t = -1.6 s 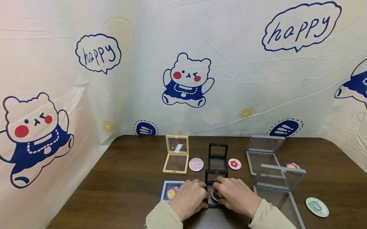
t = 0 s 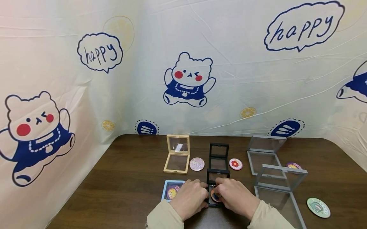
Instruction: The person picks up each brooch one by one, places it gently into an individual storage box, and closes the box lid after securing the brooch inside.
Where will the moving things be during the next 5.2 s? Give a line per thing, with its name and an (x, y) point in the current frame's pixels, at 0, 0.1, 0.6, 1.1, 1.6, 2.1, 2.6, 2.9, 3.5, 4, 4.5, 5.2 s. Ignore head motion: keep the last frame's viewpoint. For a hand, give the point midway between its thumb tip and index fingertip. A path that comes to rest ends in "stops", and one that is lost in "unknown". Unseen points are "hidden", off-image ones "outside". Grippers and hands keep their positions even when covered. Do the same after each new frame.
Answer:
left hand: (202, 204) (202, 204) (203, 204) (204, 185) (205, 176) (205, 177) (205, 177) (205, 178) (204, 179) (203, 185) (203, 189) (206, 193)
right hand: (213, 199) (213, 199) (212, 198) (221, 188) (225, 179) (224, 174) (222, 174) (222, 176) (219, 179) (216, 186) (217, 189) (217, 194)

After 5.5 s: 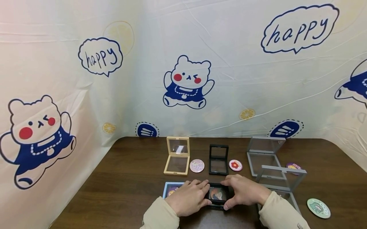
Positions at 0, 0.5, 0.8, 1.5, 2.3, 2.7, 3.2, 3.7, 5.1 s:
left hand: (206, 196) (206, 198) (206, 198) (205, 200) (205, 201) (205, 200) (204, 201) (207, 197) (254, 210)
right hand: (217, 197) (217, 199) (216, 200) (216, 202) (217, 202) (218, 204) (219, 203) (217, 202) (288, 194)

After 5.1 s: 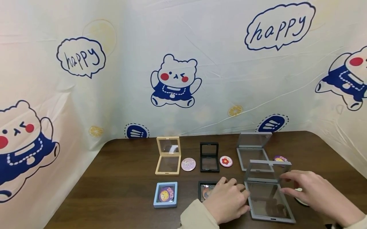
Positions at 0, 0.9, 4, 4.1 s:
mint green round brooch: (302, 198) (302, 198) (290, 194) (289, 194)
right hand: (276, 187) (300, 187) (282, 195) (281, 195)

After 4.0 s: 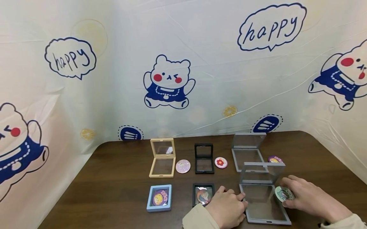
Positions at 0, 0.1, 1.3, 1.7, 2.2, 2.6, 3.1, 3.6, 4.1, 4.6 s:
mint green round brooch: (284, 195) (284, 195) (274, 200) (272, 200) (269, 201) (266, 201) (263, 201) stops
right hand: (276, 196) (275, 196) (266, 201) (264, 202) (261, 203) (259, 204) (255, 204) (257, 202) (257, 204) (257, 205)

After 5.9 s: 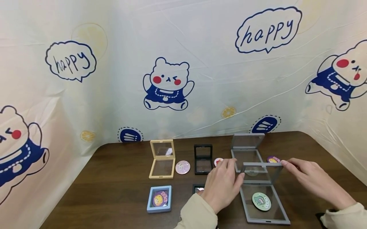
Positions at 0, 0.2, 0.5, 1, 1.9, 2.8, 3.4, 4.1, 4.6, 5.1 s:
large gray display box: (263, 193) (263, 193) (262, 193) (262, 194) (261, 199) (262, 201) stops
left hand: (235, 167) (236, 168) (240, 168) (242, 174) (243, 181) (243, 192) (243, 197) (244, 202) (244, 203) (243, 209)
right hand: (280, 168) (275, 163) (269, 162) (268, 162) (269, 182) (268, 190) (270, 196) (268, 198) (268, 199) (268, 205)

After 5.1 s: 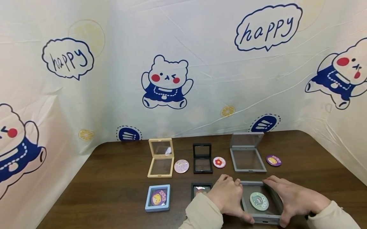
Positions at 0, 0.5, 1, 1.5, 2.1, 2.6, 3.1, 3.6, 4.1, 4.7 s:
left hand: (241, 208) (240, 211) (241, 211) (242, 212) (243, 211) (243, 208) (243, 208) (242, 207) (241, 196) (203, 181)
right hand: (267, 204) (266, 206) (267, 206) (266, 207) (266, 205) (265, 205) (266, 204) (265, 204) (258, 187) (233, 177)

